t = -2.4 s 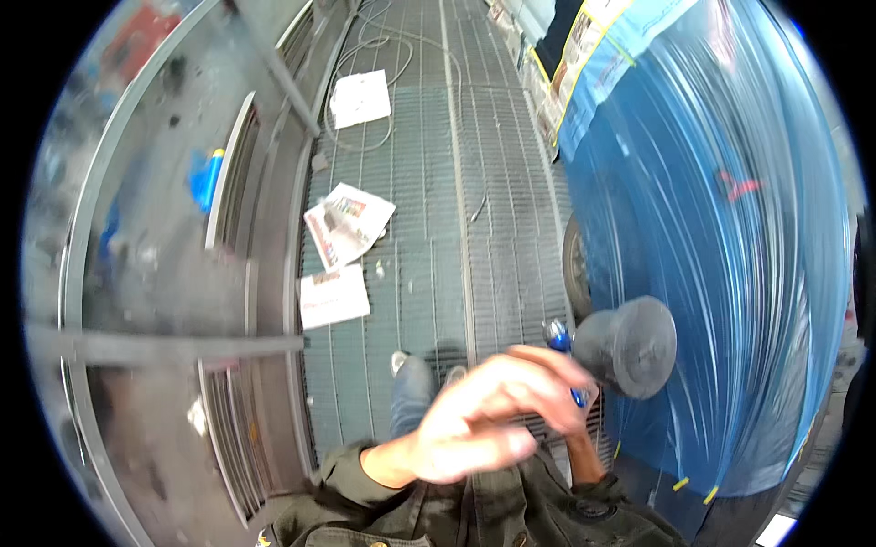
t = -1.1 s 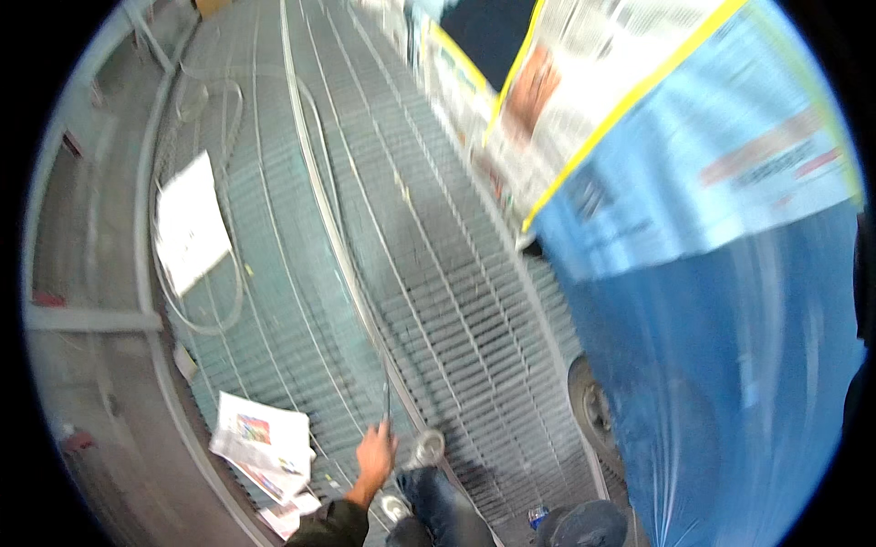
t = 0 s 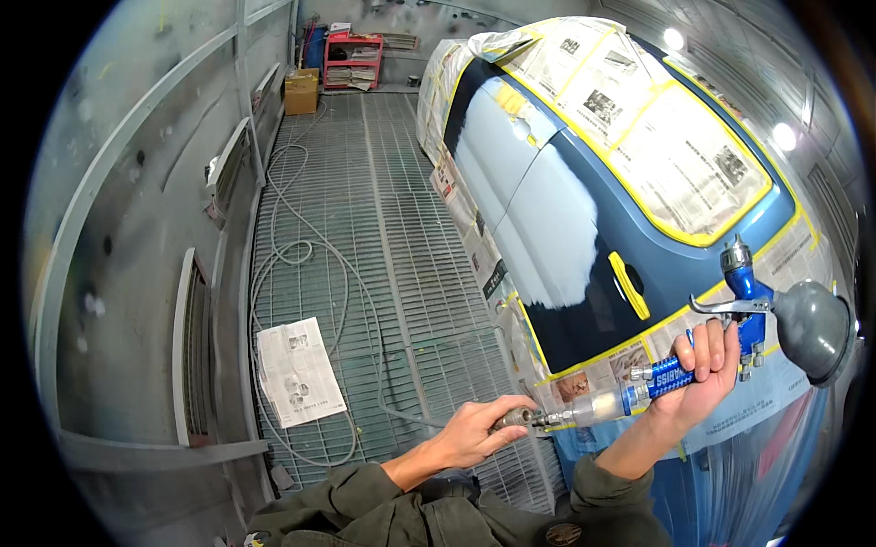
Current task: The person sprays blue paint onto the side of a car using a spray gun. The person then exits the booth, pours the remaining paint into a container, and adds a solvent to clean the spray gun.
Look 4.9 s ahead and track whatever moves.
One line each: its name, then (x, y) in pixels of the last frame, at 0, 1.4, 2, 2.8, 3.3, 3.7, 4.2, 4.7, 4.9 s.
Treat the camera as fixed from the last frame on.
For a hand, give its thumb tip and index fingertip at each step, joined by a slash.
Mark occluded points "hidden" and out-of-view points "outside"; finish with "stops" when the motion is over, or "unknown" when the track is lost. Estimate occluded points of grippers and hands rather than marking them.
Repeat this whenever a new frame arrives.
blue spray gun with gray cup: (750, 312) (404, 2) (408, 11) (379, 36) (376, 40) stops
gray air hose: (378, 358) (326, 26) (341, 92) (344, 19) (340, 22) (340, 20) (351, 11) stops
left hand: (524, 437)/(529, 405) (365, 70)/(377, 83) (305, 129)/(303, 133) (368, 63)/(374, 70) (365, 58)/(369, 63) (368, 51)/(373, 52) (364, 55)/(368, 56) stops
right hand: (735, 326)/(722, 359) (394, 9)/(402, 12) (399, 16)/(399, 17) (371, 38)/(372, 41) (368, 43)/(368, 46) (368, 39)/(367, 43) (371, 34)/(375, 36) (364, 35)/(370, 40) (364, 30)/(366, 37)

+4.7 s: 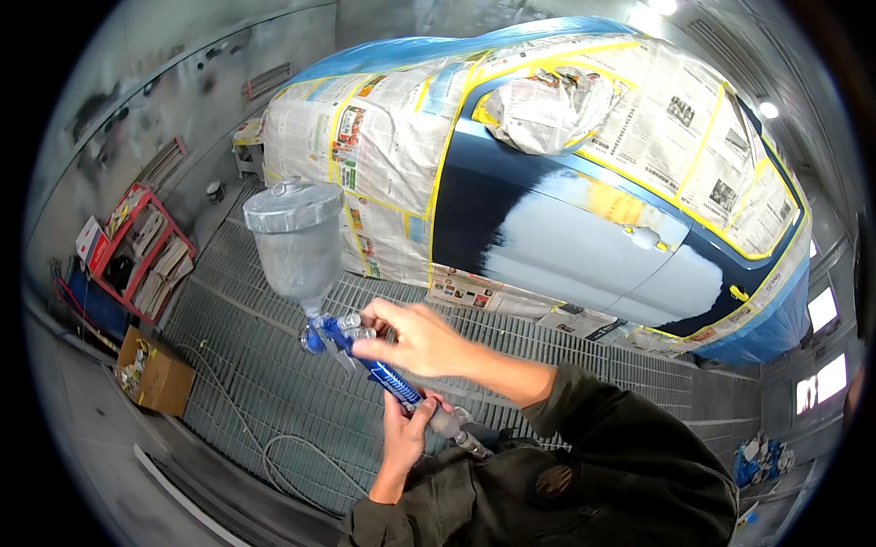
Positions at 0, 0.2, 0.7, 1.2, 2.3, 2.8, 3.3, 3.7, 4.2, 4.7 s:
blue spray gun with gray cup: (334, 331) (357, 331) (714, 224) (662, 348) (475, 316) (478, 308) (479, 303) (472, 317) (486, 295) (490, 306)
gray air hose: (308, 444) (313, 434) (499, 432) (384, 349) (339, 289) (334, 284) (327, 280) (335, 282) (322, 276) (334, 278)
left hand: (432, 400)/(418, 381) (451, 408)/(440, 384) (469, 429)/(465, 421) (307, 281)/(297, 296) (291, 283)/(287, 280) (282, 287)/(280, 291) (283, 291)/(282, 296) (289, 290)/(287, 295) (280, 291)/(277, 290) (289, 291)/(286, 292)
right hand: (358, 356)/(372, 336) (360, 353)/(344, 342) (709, 251)/(677, 233) (647, 347)/(641, 345) (465, 315)/(466, 311) (468, 307)/(467, 302) (468, 301)/(466, 293) (464, 316)/(462, 313) (476, 294)/(471, 288) (479, 304)/(480, 297)

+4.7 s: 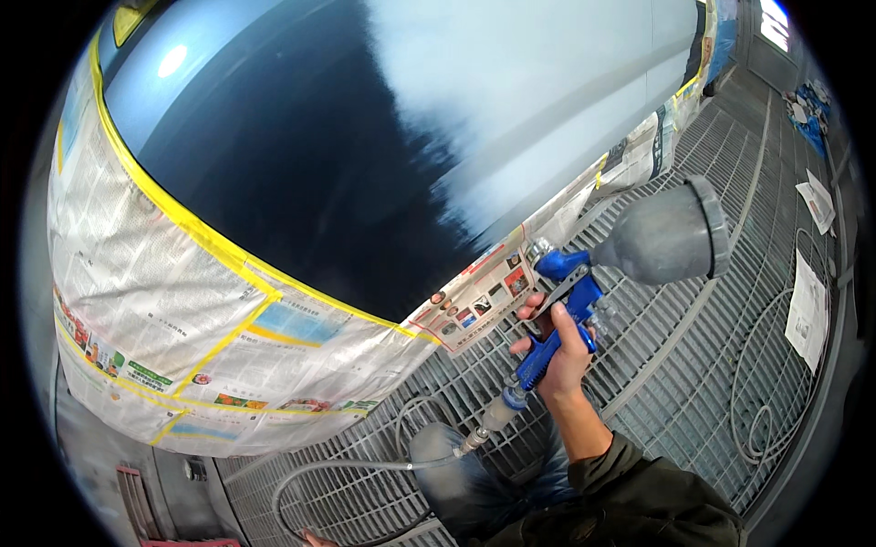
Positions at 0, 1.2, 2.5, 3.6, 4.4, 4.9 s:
blue spray gun with gray cup: (578, 282) (652, 241) (544, 105) hidden hidden hidden
gray air hose: (335, 464) (463, 405) (317, 509) (527, 464) (715, 247) (678, 361)
left hand: (312, 537)/(312, 538) (362, 472)/(366, 485) outside outside (689, 421)/(670, 454) outside
right hand: (559, 305)/(541, 289) (634, 259)/(629, 243) (504, 143)/(472, 155) unknown

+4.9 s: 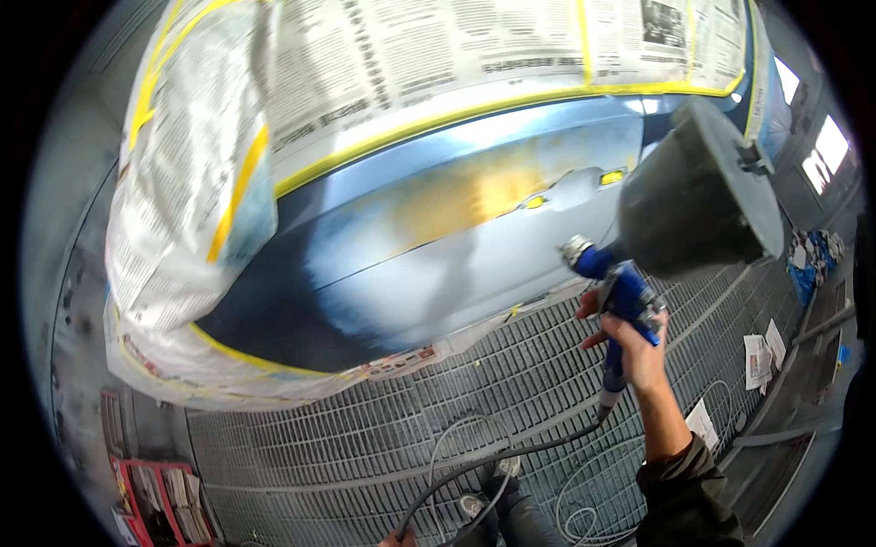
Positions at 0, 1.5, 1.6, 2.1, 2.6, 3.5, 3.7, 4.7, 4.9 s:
blue spray gun with gray cup: (624, 280) (612, 321) (557, 343) (563, 322) (680, 282) (552, 333) (620, 310) (503, 345) (566, 321)
gray air hose: (486, 461) (471, 459) (449, 473) (452, 453) (503, 399) (450, 433) (487, 417) (444, 445) (475, 424)
left hand: (407, 533)/(403, 537) (420, 536)/(420, 538) (401, 545)/outside (407, 531)/(404, 532) (438, 486)/(438, 485) (411, 501)/(410, 500) (441, 483)/(440, 486) (423, 500)/(417, 496) (441, 484)/(438, 481)
right hand: (610, 320)/(597, 294) (594, 344)/(593, 322) (540, 369)/(535, 346) (546, 350)/(542, 341) (661, 298)/(662, 287) (540, 354)/(536, 347) (605, 327)/(604, 318) (499, 365)/(494, 360) (557, 340)/(554, 333)

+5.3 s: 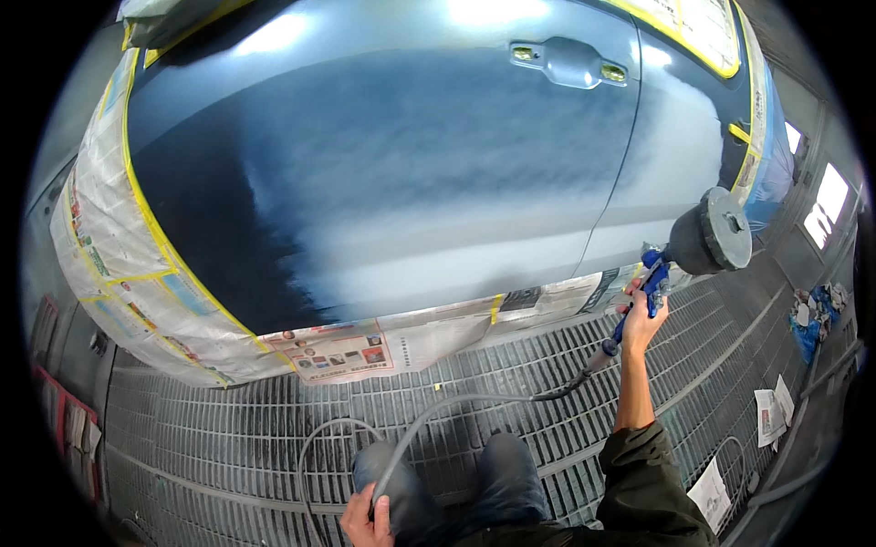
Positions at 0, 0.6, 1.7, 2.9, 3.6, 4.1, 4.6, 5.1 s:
blue spray gun with gray cup: (660, 269) (427, 353) (448, 369) (424, 391) (574, 351) (608, 356) (670, 254) (720, 116)
gray air hose: (449, 401) (359, 477) (383, 466) (386, 461) (461, 432) (452, 437) (350, 394) (326, 388)
left hand: (381, 500)/(372, 488) (301, 535)/(301, 531) (336, 520)/(333, 511) (351, 509)/(348, 502) (398, 500)/(394, 502) (357, 472)/(354, 478) (258, 479)/(266, 495) (246, 516)/(263, 546)
right hand: (636, 290)/(637, 280) (424, 375)/(415, 364) (438, 393)/(432, 382) (417, 406)/(412, 393) (557, 364)/(556, 360) (593, 368)/(592, 359) (654, 263)/(646, 250) (711, 115)/(692, 108)

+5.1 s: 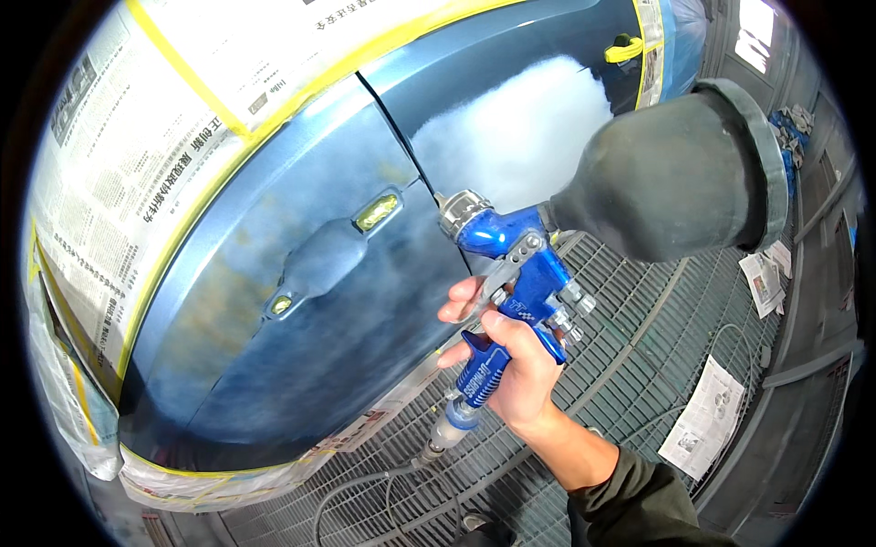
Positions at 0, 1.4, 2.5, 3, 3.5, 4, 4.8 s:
blue spray gun with gray cup: (531, 263) (593, 323) (687, 110) (694, 135) (667, 195) (626, 258) (583, 289)
gray air hose: (356, 481) (514, 471) (590, 435) (564, 449) (562, 433) (530, 402) (567, 362)
left hand: outside (463, 543)/outside (584, 525)/(585, 535) (572, 530)/(586, 540) (575, 513)/(591, 524) (513, 465)/(521, 475) (558, 405)/(558, 417)
right hand: (497, 314)/(475, 284) (585, 337)/(580, 332) (697, 122)/(687, 129) (699, 146)/(688, 151) (668, 205)/(661, 209) (623, 269)/(619, 264) (584, 302)/(580, 299)

